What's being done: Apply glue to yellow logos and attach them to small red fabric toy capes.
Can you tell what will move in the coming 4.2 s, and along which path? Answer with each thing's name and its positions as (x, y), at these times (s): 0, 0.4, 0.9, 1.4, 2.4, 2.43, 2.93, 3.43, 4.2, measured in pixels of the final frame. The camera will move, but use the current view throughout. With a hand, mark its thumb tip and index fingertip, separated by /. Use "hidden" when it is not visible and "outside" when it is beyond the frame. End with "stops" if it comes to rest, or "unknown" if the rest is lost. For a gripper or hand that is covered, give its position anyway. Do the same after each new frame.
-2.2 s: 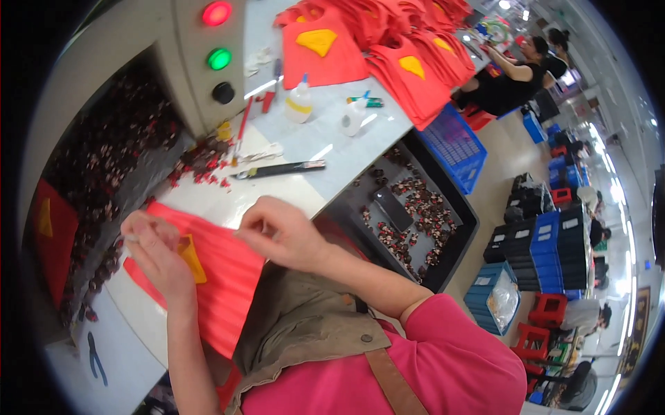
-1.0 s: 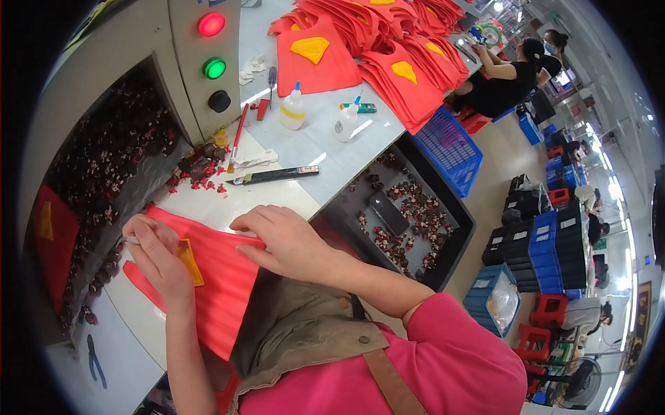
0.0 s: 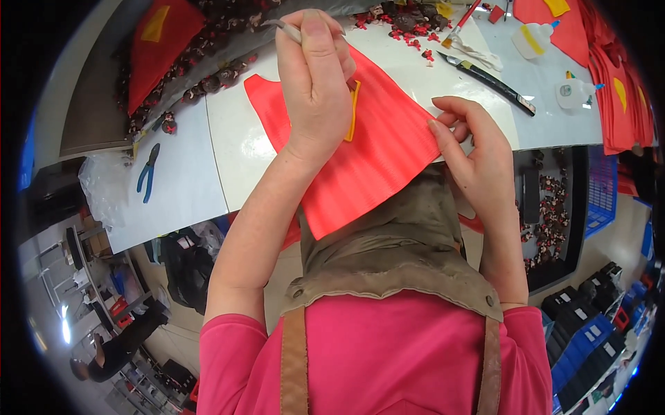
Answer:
red toy cape with yellow logo: (359, 140) (359, 140) (359, 140) (349, 131) (320, 176) (321, 178) (313, 211) (354, 204) (381, 203)
curved metal tweezers: (291, 31) (296, 31) (218, 79) (232, 154) (214, 195) (211, 198) (211, 217) (242, 207) (252, 181)
left hand: (314, 20)/(333, 33) (320, 21)/(339, 35) (251, 65)/(266, 65) (259, 155)/(255, 133) (224, 199)/(262, 175) (223, 202)/(262, 178) (240, 226)/(264, 191) (300, 241)/(313, 184) (330, 213)/(316, 138)
right hand: (439, 129)/(439, 104) (439, 128)/(440, 102) (437, 125)/(440, 94) (440, 111)/(387, 81) (464, 140)/(401, 106) (461, 140)/(402, 107) (428, 142)/(416, 90) (384, 140)/(376, 84) (419, 151)/(448, 50)

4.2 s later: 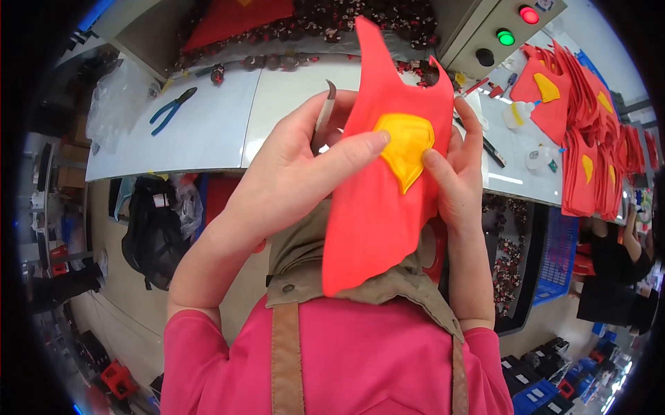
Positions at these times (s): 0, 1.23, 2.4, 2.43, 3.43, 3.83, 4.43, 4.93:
red toy cape with yellow logo: (390, 176) (578, 234) (583, 174) stops
red toy cape with yellow logo: (239, 16) (239, 16) (239, 16) (239, 16) (246, 12) (255, 6) (356, 159) (346, 173)
curved metal tweezers: (324, 116) (495, 201) (326, 116) (329, 112) (221, 153) (194, 145) (280, 101) (302, 102)
left hand: (381, 143)/(369, 113) (512, 224)/(529, 181) (356, 111)/(362, 95) (361, 112)/(368, 94) (241, 132)/(249, 118) (213, 125)/(219, 110) (326, 114)/(324, 102) (332, 115)/(331, 103)
right hand: (423, 149)/(455, 99) (574, 270)/(579, 254) (606, 155)/(603, 154) (602, 154)/(599, 152) outside outside (411, 145)/(391, 132) (426, 161)/(396, 140)

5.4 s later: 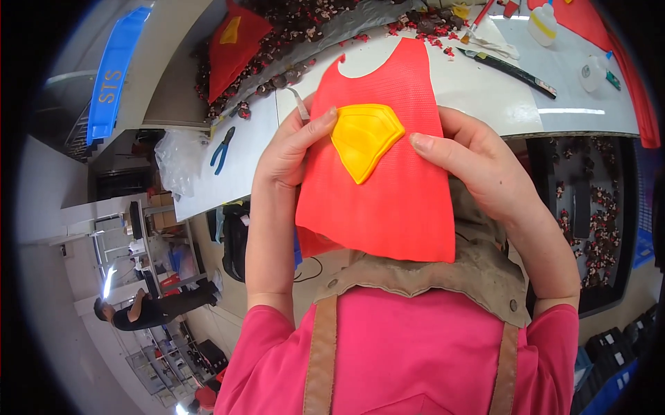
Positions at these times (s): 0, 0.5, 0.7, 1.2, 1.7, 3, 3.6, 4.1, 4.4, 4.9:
red toy cape with yellow logo: (374, 161) (376, 169) (375, 172) (374, 169) (378, 178) (395, 185) (397, 188) (393, 186) (392, 186) (418, 201)
curved metal tweezers: (301, 108) (291, 115) (291, 118) (300, 119) (306, 120) (319, 124) (323, 125) (319, 125) (322, 123) (401, 177)
left hand: (332, 112)/(338, 92) (344, 127)/(333, 87) (346, 130)/(333, 88) (348, 126)/(340, 97) (356, 132)/(348, 98) (371, 138)/(359, 103) (372, 138)/(360, 103) (368, 138)/(358, 103) (369, 136)/(362, 102) (415, 175)/(418, 145)
right hand: (418, 132)/(392, 122) (417, 126)/(410, 121) (422, 134)/(412, 120) (424, 153)/(410, 126) (431, 140)/(417, 125) (443, 158)/(425, 124) (442, 158)/(424, 125) (437, 148)/(427, 133) (438, 146)/(424, 131) (445, 143)/(431, 147)

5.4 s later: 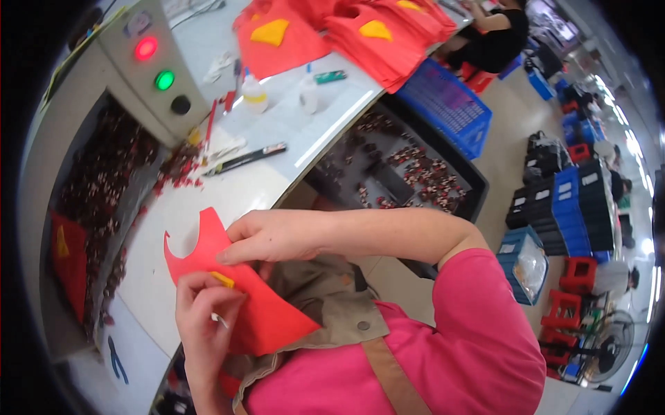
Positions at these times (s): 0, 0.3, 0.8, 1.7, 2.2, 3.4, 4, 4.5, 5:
red toy cape with yellow logo: (241, 293) (240, 293) (209, 307) (206, 292) (216, 289) (211, 295) (215, 299) (220, 301) (217, 293)
curved metal tweezers: (218, 319) (209, 299) (145, 326) (148, 306) (158, 295) (155, 312) (157, 321) (166, 316) (163, 319)
left hand: (232, 293)/(223, 285) (232, 292)/(210, 276) (165, 302)/(153, 293) (154, 286)/(161, 269) (162, 277)/(175, 262) (159, 291)/(168, 272) (161, 295)/(166, 276) (168, 295)/(176, 276) (164, 295)/(169, 277)
right hand: (219, 254)/(226, 264) (213, 261)/(220, 270) (193, 274)/(205, 282) (208, 264)/(202, 256) (213, 264)/(199, 258) (199, 275)/(193, 270) (198, 285)/(192, 270) (205, 304)/(198, 282) (207, 275)/(209, 265)

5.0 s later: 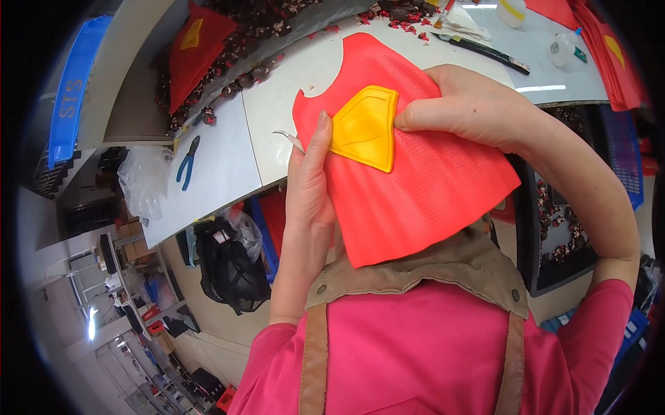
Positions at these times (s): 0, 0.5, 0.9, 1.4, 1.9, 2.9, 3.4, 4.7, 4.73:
red toy cape with yellow logo: (390, 150) (388, 149) (385, 149) (389, 159) (404, 198) (413, 163) (367, 117) (385, 140) (385, 140)
curved metal tweezers: (293, 141) (282, 145) (285, 143) (291, 153) (298, 164) (298, 135) (269, 109) (306, 112) (306, 112)
left hand: (320, 115)/(331, 103) (318, 116)/(325, 103) (317, 115)/(324, 104) (322, 127)/(324, 108) (365, 179)/(361, 141) (360, 139)/(351, 108) (317, 107)/(311, 89) (322, 108)/(347, 97) (322, 108)/(348, 97)
right hand: (405, 122)/(399, 117) (404, 124)/(391, 117) (404, 127)/(392, 121) (417, 146)/(400, 134) (445, 203)/(419, 167) (441, 158)/(420, 127) (396, 108)/(386, 99) (388, 85)/(375, 89) (389, 84)/(375, 89)

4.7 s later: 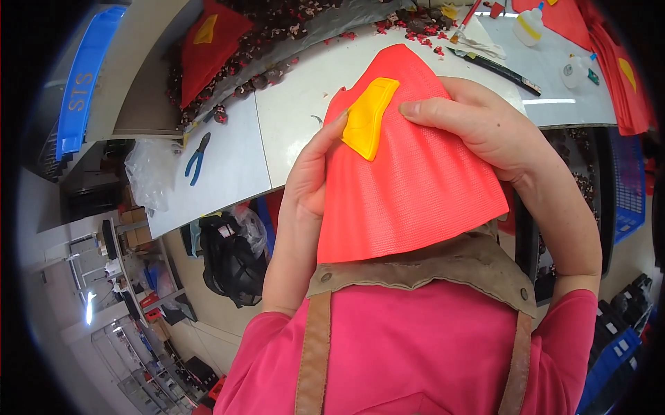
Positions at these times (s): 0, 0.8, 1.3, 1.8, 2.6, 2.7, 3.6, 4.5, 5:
red toy cape with yellow logo: (395, 156) (413, 173) (426, 197) (409, 194) (414, 193) stops
curved metal tweezers: (319, 120) (381, 179) (365, 176) (383, 149) (387, 138) (387, 138) (394, 139) stops
black craft knife: (497, 70) (497, 70) (497, 70) (488, 60) (458, 185) stops
left hand: (336, 118)/(361, 108) (391, 153)/(408, 59) (386, 200)/(385, 188) (398, 192)/(383, 184) (416, 173)/(410, 178) (417, 172)/(411, 178) (421, 176)/(418, 179) stops
right hand: (404, 107)/(389, 105) (437, 158)/(433, 140) (486, 61)/(479, 48) (497, 70)/(487, 47) (473, 193)/(452, 175) stops

